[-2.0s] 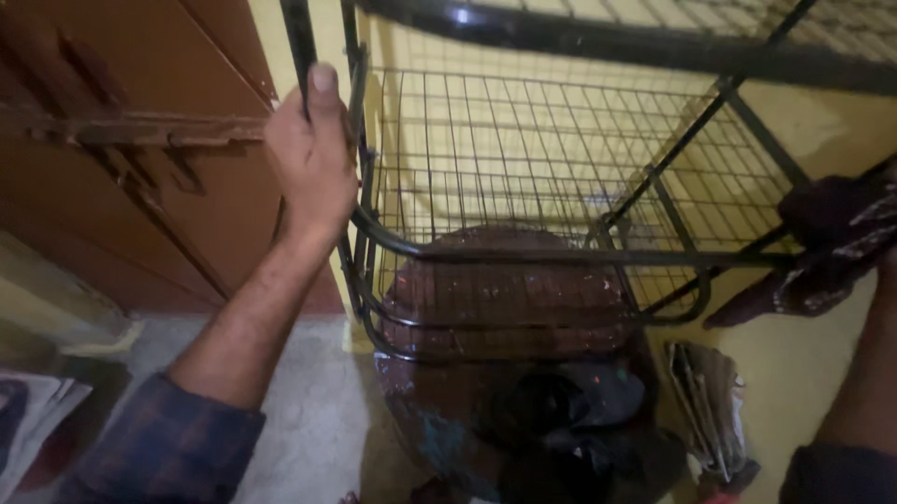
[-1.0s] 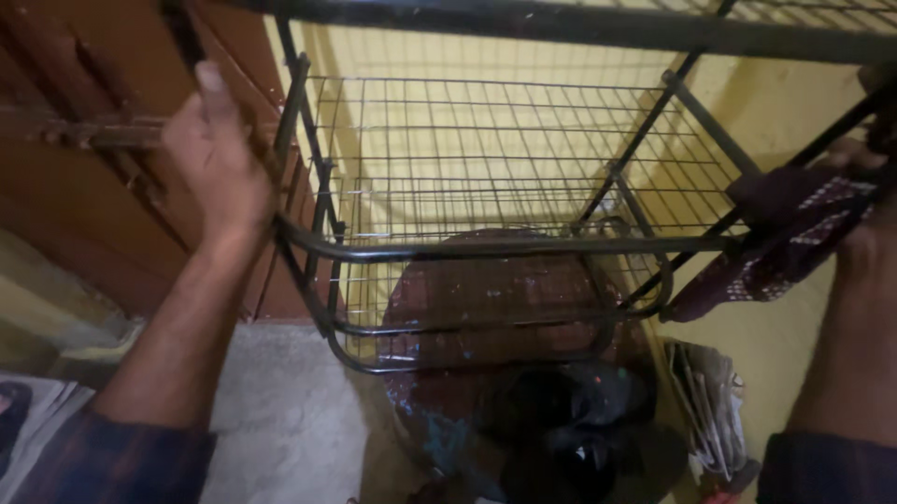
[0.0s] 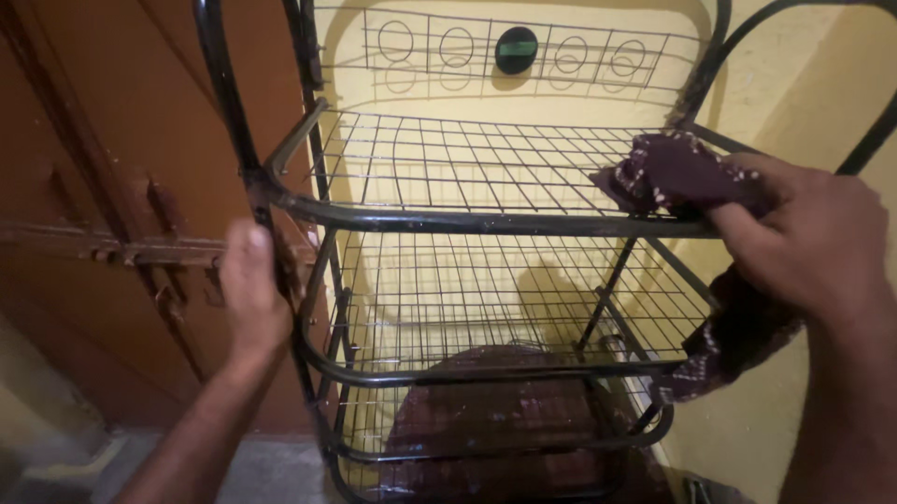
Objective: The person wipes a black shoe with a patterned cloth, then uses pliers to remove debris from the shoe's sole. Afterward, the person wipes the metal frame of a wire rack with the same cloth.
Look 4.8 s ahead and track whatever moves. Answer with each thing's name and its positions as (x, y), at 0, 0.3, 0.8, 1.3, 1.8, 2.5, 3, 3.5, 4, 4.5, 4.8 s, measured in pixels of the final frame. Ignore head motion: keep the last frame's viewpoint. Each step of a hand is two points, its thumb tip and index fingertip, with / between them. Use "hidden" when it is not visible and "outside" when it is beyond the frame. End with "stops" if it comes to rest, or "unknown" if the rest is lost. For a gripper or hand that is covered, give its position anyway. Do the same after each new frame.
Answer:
black metal wire rack: (484, 266) (498, 269) (501, 257) (511, 248) (524, 241) (545, 230) (560, 222) (554, 230) (539, 233) (515, 248) (503, 252)
maroon patterned cloth: (701, 224) (701, 218) (764, 227) outside (880, 189) (865, 139) (863, 137) (893, 110) (871, 247) (838, 88) (600, 179)
left hand: (251, 231)/(271, 249) (377, 218)/(363, 198) (615, 246)/(573, 225) (579, 237)/(564, 237) (602, 218)/(578, 223) (616, 211)/(594, 220) (617, 208)/(596, 216) (606, 220)/(559, 234) (577, 200)/(557, 223) (563, 217)/(551, 227) (599, 267)/(566, 231)
right hand: (721, 200)/(721, 168) (718, 200)/(718, 177) (829, 198)/(813, 158) outside outside outside outside outside outside (784, 114)/(776, 43) (654, 199)/(638, 171)

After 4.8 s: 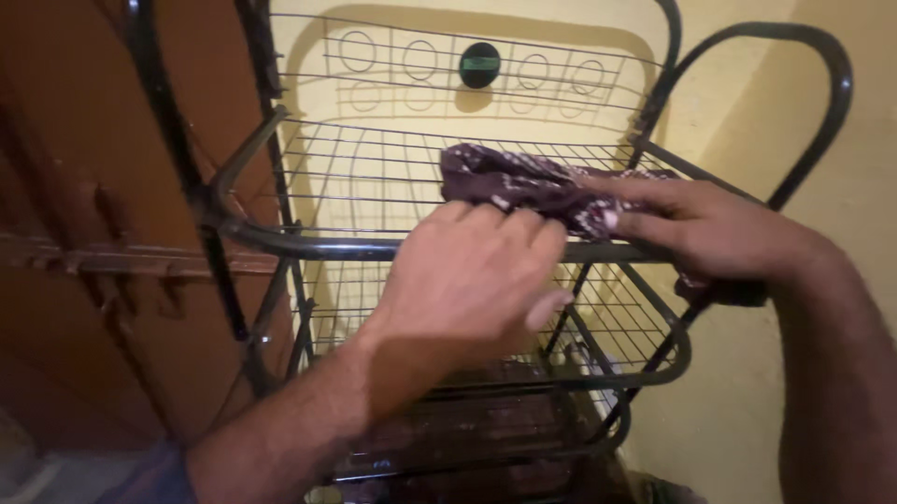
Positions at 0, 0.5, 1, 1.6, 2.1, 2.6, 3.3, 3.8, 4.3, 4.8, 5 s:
black metal wire rack: (455, 273) (474, 286) (436, 291) (420, 289) (427, 292) (415, 286) (377, 263) (337, 267) (369, 279) (370, 267) (371, 271)
maroon patterned cloth: (554, 193) (578, 204) (580, 200) (586, 196) (590, 199) (557, 208) (306, 180) (324, 225) (349, 299) (317, 326) (333, 263)
left hand: (552, 290)/(519, 251) (273, 158)/(216, 101) (202, 153)/(225, 161) (216, 159)/(251, 166) (216, 152)/(241, 160) (227, 169)/(244, 173) (224, 173)/(246, 171) (211, 175)/(240, 163) (229, 271)/(245, 238) (263, 330)/(267, 309) (269, 328)/(277, 324)
right hand: (606, 216)/(590, 185) (659, 220)/(639, 191) (676, 266)/(653, 222) (673, 247)/(654, 225) (691, 276)/(674, 232) (588, 231)/(582, 201) (254, 212)/(236, 153) (357, 286)/(333, 248) (327, 318)/(334, 281) (288, 320)/(282, 278) (290, 244)/(309, 217)

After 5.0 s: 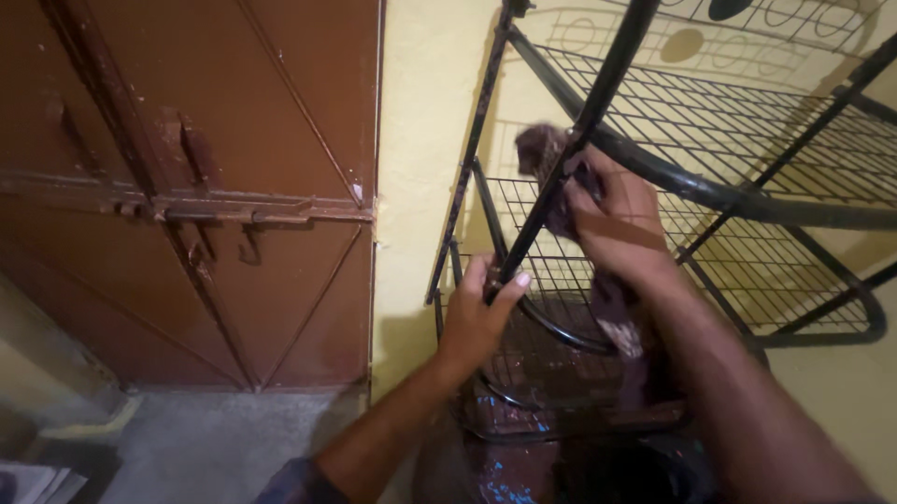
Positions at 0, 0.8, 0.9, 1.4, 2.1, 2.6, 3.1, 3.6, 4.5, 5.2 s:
black metal wire rack: (659, 224) (654, 222) (652, 222) (665, 218) (684, 232) (671, 240) (668, 225) (680, 230) (673, 237) (664, 232)
maroon patterned cloth: (575, 210) (515, 212) (512, 218) (544, 257) (738, 292) (601, 293) (653, 284) (702, 326) (691, 329) (659, 320)
left hand: (525, 277)/(509, 271) (526, 281)/(516, 274) (527, 281)/(515, 286) (482, 257)/(507, 261) (557, 275)/(543, 284) (559, 287)/(550, 286) (565, 292)/(547, 294) (573, 298)/(557, 301) (577, 307)/(559, 324) (566, 297)/(539, 327)
right hand: (551, 188)/(555, 157) (478, 211)/(470, 188) (481, 227)/(472, 205) (559, 306)/(537, 273) (804, 296)/(824, 255) (609, 298)/(611, 269) (675, 299)/(679, 278) (730, 339)/outside (597, 338)/(596, 323) (668, 335)/(673, 303)

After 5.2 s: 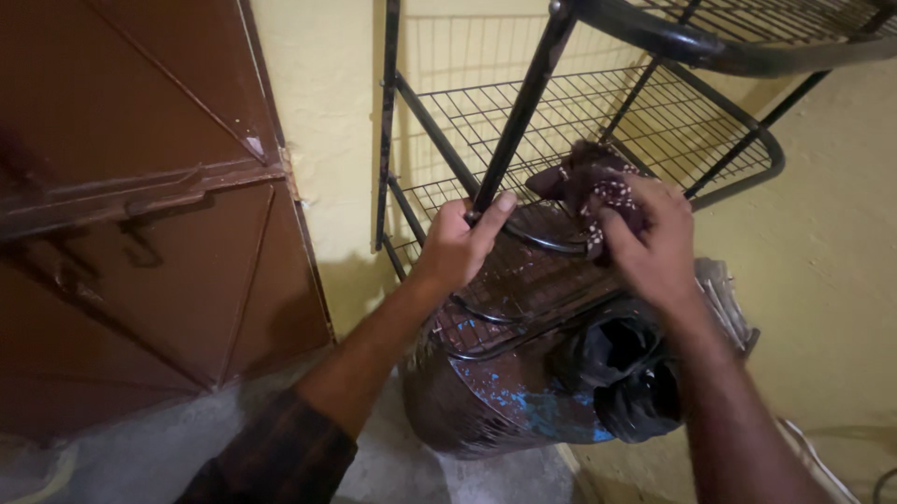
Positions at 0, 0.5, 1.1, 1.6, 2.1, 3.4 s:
black metal wire rack: (582, 109) (590, 121) (586, 115) (589, 118) (583, 118) (600, 120)
maroon patterned cloth: (596, 196) (528, 227) (612, 240) (585, 227) (529, 240) (635, 229)
left hand: (508, 199)/(488, 237) (464, 191)/(505, 213) (462, 183)/(474, 230) (466, 186)/(483, 223) (459, 188)/(491, 216) (494, 220)/(469, 216)
right hand: (606, 208)/(604, 177) (516, 265)/(522, 184) (619, 261)/(622, 227) (572, 268)/(588, 198) (512, 280)/(498, 232) (635, 262)/(653, 218)

